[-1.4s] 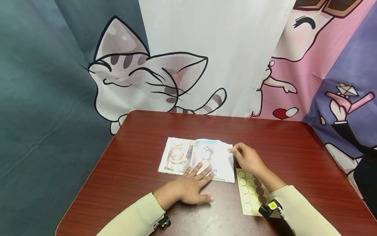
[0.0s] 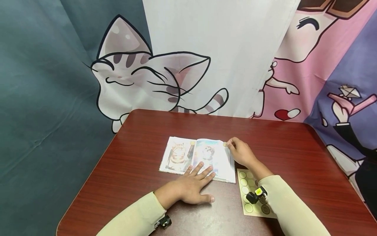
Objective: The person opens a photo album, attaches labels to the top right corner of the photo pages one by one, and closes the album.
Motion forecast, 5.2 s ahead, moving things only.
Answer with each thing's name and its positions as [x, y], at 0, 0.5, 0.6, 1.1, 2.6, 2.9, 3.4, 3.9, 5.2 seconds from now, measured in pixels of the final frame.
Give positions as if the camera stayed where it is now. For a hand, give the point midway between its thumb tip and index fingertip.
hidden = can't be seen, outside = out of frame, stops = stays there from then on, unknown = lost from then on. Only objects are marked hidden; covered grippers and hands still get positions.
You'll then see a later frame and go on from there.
round gold sticker label: [225, 144] [222, 143] [222, 143] [218, 142] [216, 143] [215, 143] hidden hidden [215, 142]
right hand: [228, 145] [226, 143] [225, 143] [222, 142] [218, 143] [216, 145] [215, 149] [213, 150] [231, 169]

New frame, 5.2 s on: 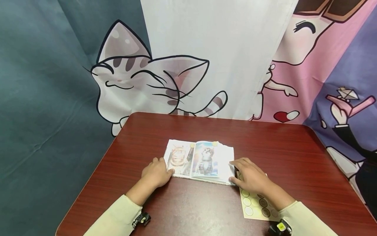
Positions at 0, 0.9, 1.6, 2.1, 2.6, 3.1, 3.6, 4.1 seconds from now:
small photo album: [198, 161] [198, 161] [197, 161] [204, 162] [204, 162] [209, 163] [213, 164] hidden
left hand: [166, 168] [165, 163] [164, 156] [189, 157] [201, 166] [207, 170] [213, 173] unknown
right hand: [230, 171] [231, 173] [228, 173] [224, 175] [220, 173] [226, 167] [225, 165] unknown

